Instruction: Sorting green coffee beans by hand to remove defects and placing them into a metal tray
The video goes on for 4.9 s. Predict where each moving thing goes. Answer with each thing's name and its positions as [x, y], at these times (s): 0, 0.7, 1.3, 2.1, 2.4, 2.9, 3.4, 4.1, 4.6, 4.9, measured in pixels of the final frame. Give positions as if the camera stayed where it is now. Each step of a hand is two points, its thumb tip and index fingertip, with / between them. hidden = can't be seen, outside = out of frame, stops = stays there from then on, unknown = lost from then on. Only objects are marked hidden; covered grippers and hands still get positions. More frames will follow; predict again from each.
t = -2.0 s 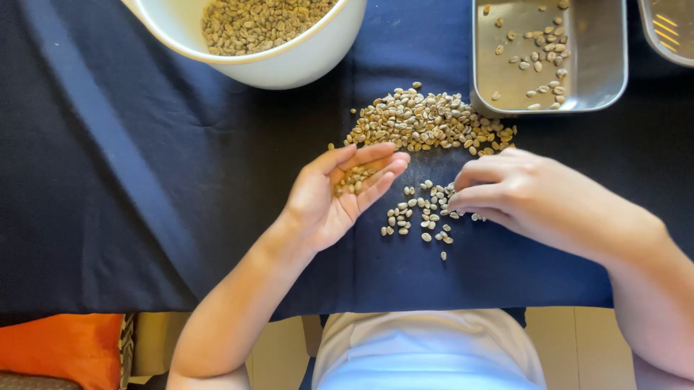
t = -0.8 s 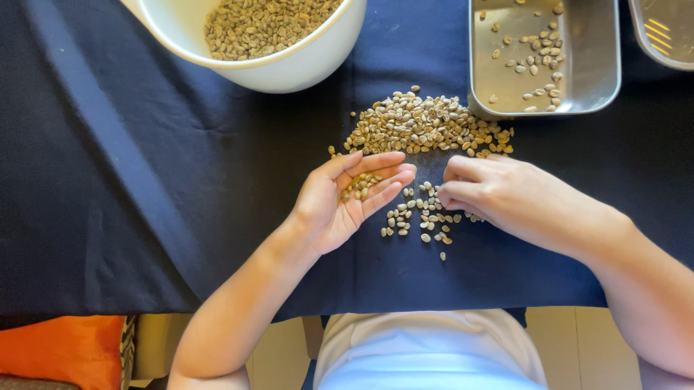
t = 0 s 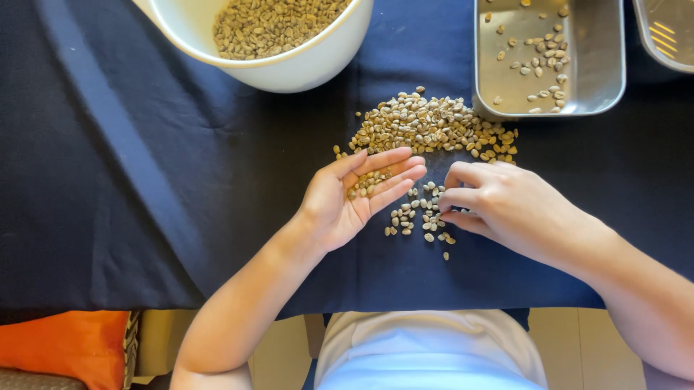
handful of green coffee beans: [368, 184] [387, 208] [358, 177] [365, 181] [367, 183] [388, 196] [359, 171] stops
left hand: [370, 153]/[407, 154] [396, 177]/[434, 192] [357, 143]/[399, 147] [364, 147]/[405, 153] [366, 149]/[407, 156] [392, 165]/[426, 164] [354, 141]/[392, 133] stops
right hand: [443, 219]/[449, 212] [438, 208]/[428, 197] [390, 235]/[387, 239] [407, 243]/[408, 239] [410, 236]/[411, 234] [426, 201]/[412, 179] [433, 218]/[430, 217] [418, 215]/[411, 219] [405, 218]/[408, 211] [393, 224]/[401, 215]

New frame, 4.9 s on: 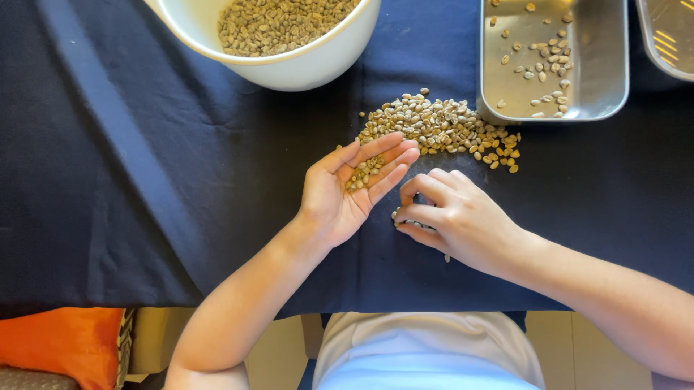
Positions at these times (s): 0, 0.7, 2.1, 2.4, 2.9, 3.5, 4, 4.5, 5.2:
handful of green coffee beans: [363, 173] [373, 186] [373, 186] [394, 199] [364, 181] [391, 200] [371, 184] [379, 192] [362, 178]
left hand: [357, 140]/[397, 134] [377, 156]/[414, 157] [377, 159]/[413, 158] [397, 172]/[434, 175] [362, 152]/[397, 147] [393, 176]/[421, 174] [373, 156]/[409, 156] [382, 165]/[420, 167] [360, 150]/[397, 151]
right hand: [396, 225]/[404, 217] [427, 227]/[430, 215] [424, 240]/[427, 237] [441, 182]/[431, 173] [414, 215]/[417, 208] [421, 197]/[412, 185] [437, 228]/[436, 224] [455, 213]/[457, 212] [421, 228]/[426, 222]

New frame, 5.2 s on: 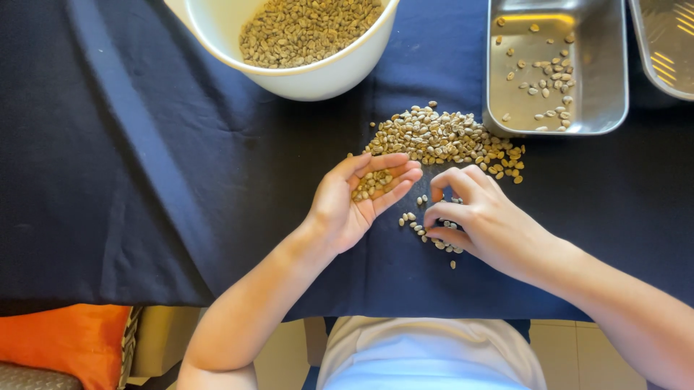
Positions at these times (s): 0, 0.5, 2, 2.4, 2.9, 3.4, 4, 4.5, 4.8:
handful of green coffee beans: [371, 184] [371, 184] [390, 197] [378, 185] [383, 193] [394, 201] [387, 199] [397, 210] [387, 197]
left hand: [370, 157]/[405, 159] [370, 156]/[405, 158] [394, 168]/[426, 175] [385, 158]/[412, 162] [389, 166]/[421, 170] [403, 179]/[431, 177] [397, 177]/[424, 175] [403, 188]/[434, 191] [390, 175]/[421, 174]
right hand: [426, 234]/[431, 228] [430, 232]/[432, 226] [456, 203]/[459, 189] [470, 202]/[468, 199] [456, 215]/[465, 211] [470, 204]/[468, 191] [457, 218]/[461, 213] [450, 202]/[445, 189] [449, 232]/[451, 229]

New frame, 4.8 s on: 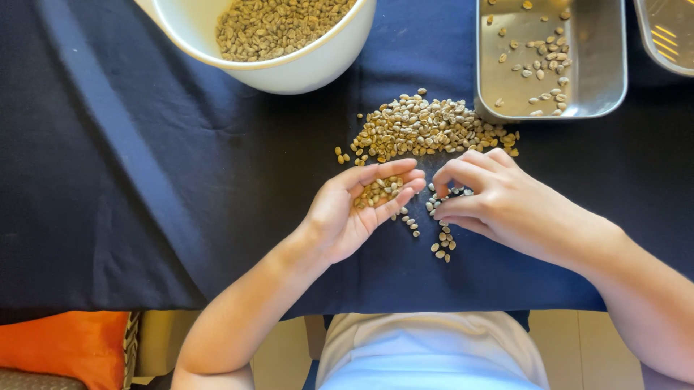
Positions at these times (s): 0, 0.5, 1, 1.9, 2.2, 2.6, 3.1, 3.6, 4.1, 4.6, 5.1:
handful of green coffee beans: [377, 192] [388, 199] [377, 189] [376, 189] [377, 190] [377, 190] [377, 189] [390, 200] [379, 191] [390, 203] [379, 191]
left hand: [379, 168]/[412, 166] [392, 179]/[422, 173] [379, 166]/[409, 160] [378, 167]/[410, 161] [378, 167]/[411, 161] [379, 168]/[411, 162] [379, 167]/[411, 162] [387, 169]/[425, 175] [372, 160]/[412, 164] [392, 179]/[426, 180] [377, 165]/[411, 164]
right hand: [442, 226]/[445, 222] [439, 203]/[431, 190] [445, 226]/[452, 214] [454, 199]/[447, 191] [461, 200]/[445, 196] [481, 200]/[478, 193] [475, 207]/[482, 206] [459, 191]/[453, 184] [468, 197]/[474, 194] [461, 179]/[444, 157] [459, 189]/[463, 185]

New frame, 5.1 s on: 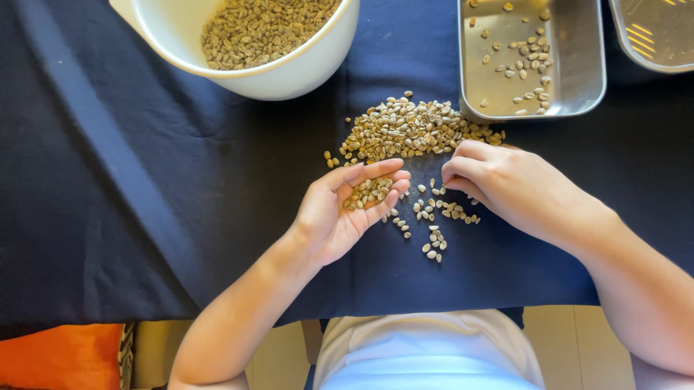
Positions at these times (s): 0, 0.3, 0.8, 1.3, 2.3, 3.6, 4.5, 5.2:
handful of green coffee beans: [368, 193] [386, 204] [364, 188] [360, 184] [353, 179] [343, 171] hidden hidden
left hand: [365, 168]/[399, 166] [379, 176]/[418, 180] [358, 163]/[394, 159] [352, 159]/[389, 154] [343, 152]/[381, 149] [355, 137]/[343, 163] outside [281, 115]/[301, 109]
right hand: [446, 188]/[451, 185] [430, 193]/[417, 183] [459, 168]/[452, 159] [451, 200]/[426, 205] [462, 169]/[453, 167] [450, 179]/[452, 175] [566, 67]/[564, 67] [455, 163]/[417, 152]

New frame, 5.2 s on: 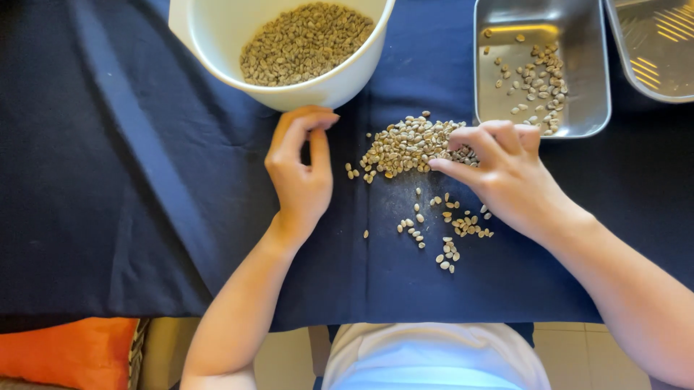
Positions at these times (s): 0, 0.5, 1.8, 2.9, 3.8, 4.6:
small steel tray: [542, 68] [542, 68] [542, 68] [542, 72] [455, 161] [454, 159]
left hand: [314, 125]/[332, 121] [331, 132]/[353, 132] [335, 135]/[353, 134] [339, 137]/[358, 136] stops
right hand: [470, 177]/[434, 166] [445, 171]/[449, 176] [420, 243]/[426, 243] [524, 146]/[531, 141] [477, 235]/[435, 230] [477, 234]/[444, 228]

